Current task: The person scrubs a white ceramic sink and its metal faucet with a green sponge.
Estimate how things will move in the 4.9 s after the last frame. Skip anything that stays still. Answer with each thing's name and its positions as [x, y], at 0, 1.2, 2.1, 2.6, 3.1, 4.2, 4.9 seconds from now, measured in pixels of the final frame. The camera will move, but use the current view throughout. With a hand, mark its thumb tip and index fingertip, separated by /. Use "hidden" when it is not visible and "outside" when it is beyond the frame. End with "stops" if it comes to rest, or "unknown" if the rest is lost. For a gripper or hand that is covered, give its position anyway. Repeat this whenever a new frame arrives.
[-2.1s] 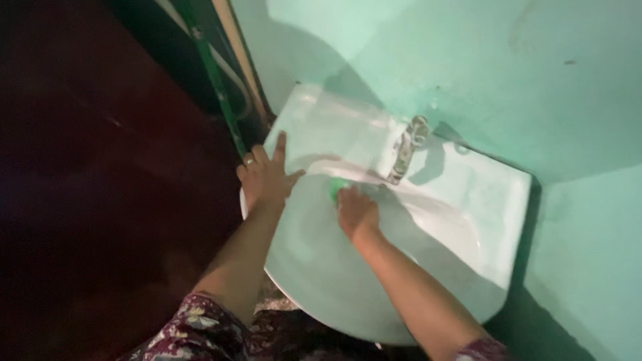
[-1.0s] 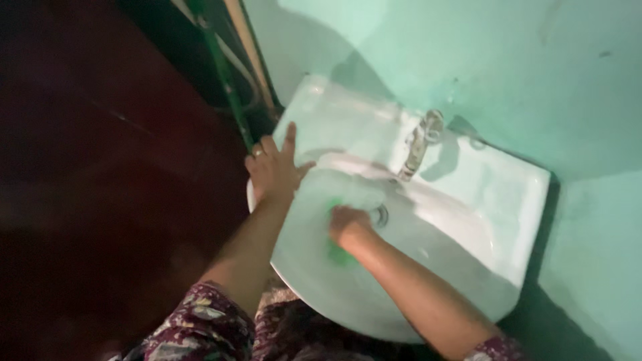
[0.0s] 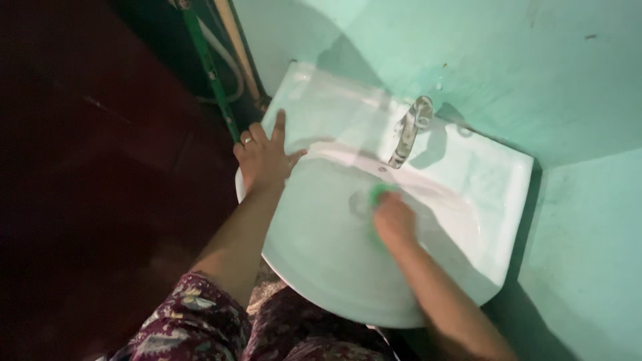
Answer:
green mesh sponge: [380, 206] [371, 240] [403, 193] [371, 152] [399, 200] [464, 194] [304, 212]
left hand: [304, 151]/[278, 110] [302, 156]/[284, 117] [297, 165]/[288, 126] [294, 161]/[285, 125] [300, 158]/[290, 123] stops
right hand: [379, 208]/[382, 203] [374, 260]/[373, 241] [406, 201]/[412, 191] [365, 162]/[370, 158] [391, 213]/[402, 196] [438, 203]/[458, 184] [292, 243]/[300, 233]

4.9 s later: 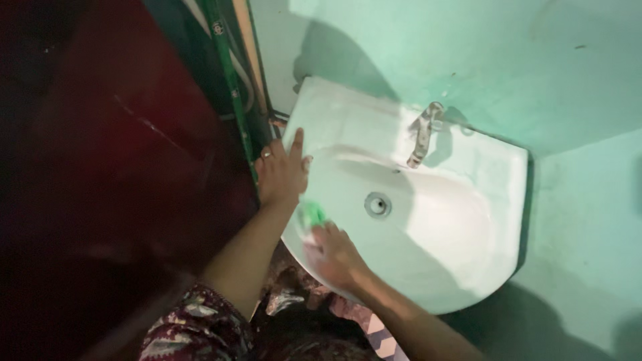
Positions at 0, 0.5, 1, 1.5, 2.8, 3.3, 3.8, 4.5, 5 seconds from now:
green mesh sponge: [314, 217] [429, 217] [418, 227] [313, 202] [490, 156] [441, 138] [455, 140] [473, 139] [507, 203]
right hand: [304, 248]/[310, 238] [409, 239]/[411, 226] [400, 244]/[397, 235] [319, 239]/[311, 214] [452, 171]/[473, 153] [429, 171]/[434, 156] [430, 170]/[439, 154] [455, 170]/[467, 140] [477, 226]/[493, 204]

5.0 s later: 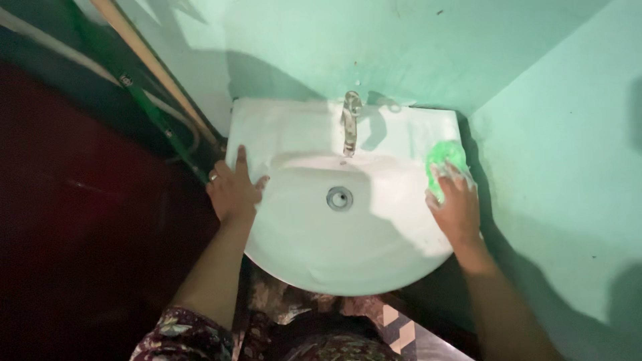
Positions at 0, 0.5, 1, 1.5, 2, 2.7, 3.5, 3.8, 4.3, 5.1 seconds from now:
green mesh sponge: [445, 163] [368, 236] [322, 230] [297, 231] [236, 120] [232, 119] [282, 104] [303, 122] [284, 108] [271, 118]
left hand: [266, 181]/[239, 148] [264, 193]/[242, 157] [262, 190]/[243, 161] [225, 175]/[220, 166] [256, 187]/[218, 169] [253, 185]/[215, 164] [253, 186]/[218, 166] [253, 185]/[215, 161] [254, 184]/[218, 161] [256, 184]/[222, 168]
right hand: [428, 192]/[434, 168] [344, 257]/[352, 245] [315, 256]/[313, 240] [310, 259]/[298, 232] [262, 138]/[251, 121] [260, 144]/[239, 132] [289, 141]/[283, 126] [319, 151]/[318, 134] [297, 142]/[301, 122] [284, 135]/[271, 118]

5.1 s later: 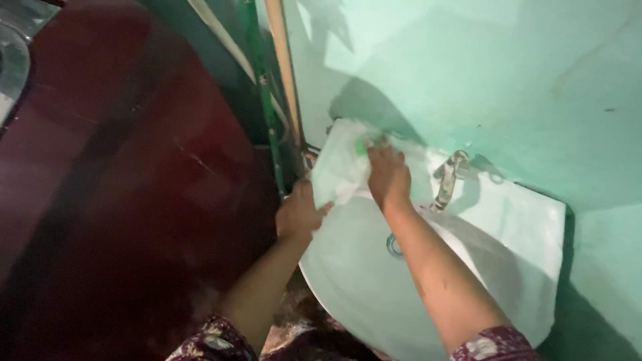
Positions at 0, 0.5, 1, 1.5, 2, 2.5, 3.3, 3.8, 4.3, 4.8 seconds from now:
green mesh sponge: [367, 147] [341, 159] [331, 158] [324, 170] [373, 176] [349, 248] [455, 284] [368, 282] [407, 282] [407, 282]
left hand: [332, 205]/[305, 179] [331, 203]/[307, 174] [330, 204]/[308, 168] [330, 205]/[308, 169] [330, 204]/[308, 166] [332, 205]/[311, 169] [333, 206]/[311, 177] [328, 210]/[316, 174] [329, 213]/[320, 180] [327, 218]/[321, 186]
right hand: [373, 167]/[366, 148] [359, 181]/[347, 167] [358, 174]/[351, 159] [336, 194]/[331, 166] [383, 213]/[389, 181] [350, 261]/[358, 244] [454, 311]/[448, 286] [368, 299]/[365, 284] [504, 297]/[543, 287] [436, 329]/[417, 296]

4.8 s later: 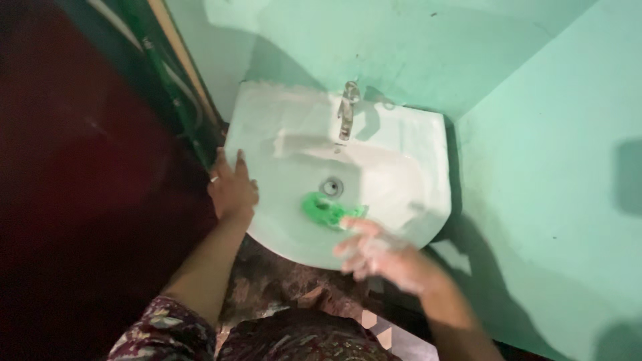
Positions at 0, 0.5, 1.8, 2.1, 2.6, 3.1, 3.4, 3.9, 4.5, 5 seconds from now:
green mesh sponge: [331, 212] [285, 202] [275, 185] [380, 207] [345, 179] [317, 175] [378, 173] [286, 208] [423, 126] [371, 122]
left hand: [254, 181]/[239, 150] [265, 190]/[263, 175] [274, 182]/[263, 170] [276, 181]/[266, 172] [274, 179]/[264, 171] [275, 180]/[265, 167] [275, 181]/[265, 165] [270, 184]/[267, 170] [267, 185]/[263, 167] [265, 182]/[259, 163]
right hand: [364, 247]/[347, 226] [289, 231]/[281, 220] [285, 219]/[278, 214] [358, 202]/[361, 205] [330, 177]/[330, 171] [322, 205]/[309, 192] [376, 185]/[382, 184] [289, 233]/[276, 227] [399, 149]/[408, 130] [377, 153]/[375, 136]

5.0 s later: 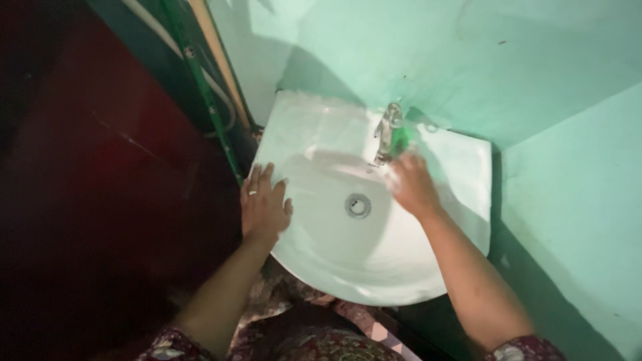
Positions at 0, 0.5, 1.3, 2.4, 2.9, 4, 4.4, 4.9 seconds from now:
green mesh sponge: [403, 140] [468, 155] [438, 161] [438, 161] [438, 161] [363, 206] [364, 222] [305, 207]
left hand: [288, 201]/[284, 181] [288, 200]/[283, 185] [286, 195]/[282, 181] [287, 199]/[282, 185] [289, 198]/[282, 185] [296, 204]/[291, 190] [305, 198]/[293, 184] [309, 198]/[295, 183]
right hand: [407, 174]/[406, 155] [448, 189]/[450, 165] [462, 162]/[483, 148] [406, 244]/[428, 220] [472, 184]/[496, 170] [368, 217]/[378, 195] [371, 239]/[374, 221] [294, 237]/[295, 228]

